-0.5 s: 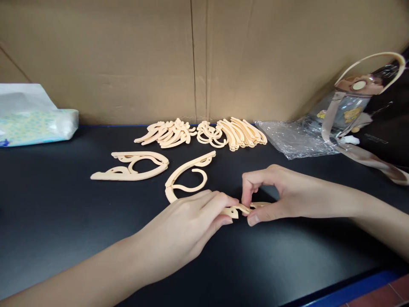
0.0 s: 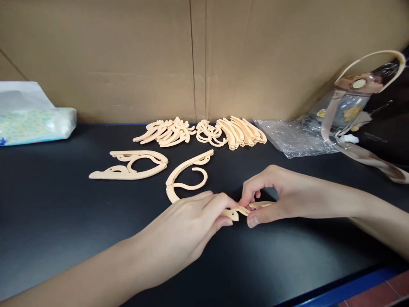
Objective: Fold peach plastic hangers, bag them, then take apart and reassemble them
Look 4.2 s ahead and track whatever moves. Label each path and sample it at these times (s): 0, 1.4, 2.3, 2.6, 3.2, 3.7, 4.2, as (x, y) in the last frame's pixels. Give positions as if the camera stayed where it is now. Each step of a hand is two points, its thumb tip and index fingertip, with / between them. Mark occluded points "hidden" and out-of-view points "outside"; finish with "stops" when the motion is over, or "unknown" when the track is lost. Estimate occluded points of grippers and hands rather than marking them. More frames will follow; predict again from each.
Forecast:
peach folding plastic hanger: (187, 188) (203, 193) (207, 198) (226, 189) (224, 195) (223, 199) (222, 201)
left hand: (225, 217)/(236, 217) (209, 189)/(213, 167) (204, 181)/(205, 168) (193, 185)/(215, 171) (226, 216)/(217, 169) (225, 219)/(227, 178) (219, 221)/(228, 178)
right hand: (250, 225)/(244, 222) (261, 230)/(258, 234) (249, 220)/(225, 221) (246, 174)/(230, 178) (233, 221)/(220, 177) (232, 237)/(219, 206) (232, 234)/(217, 205)

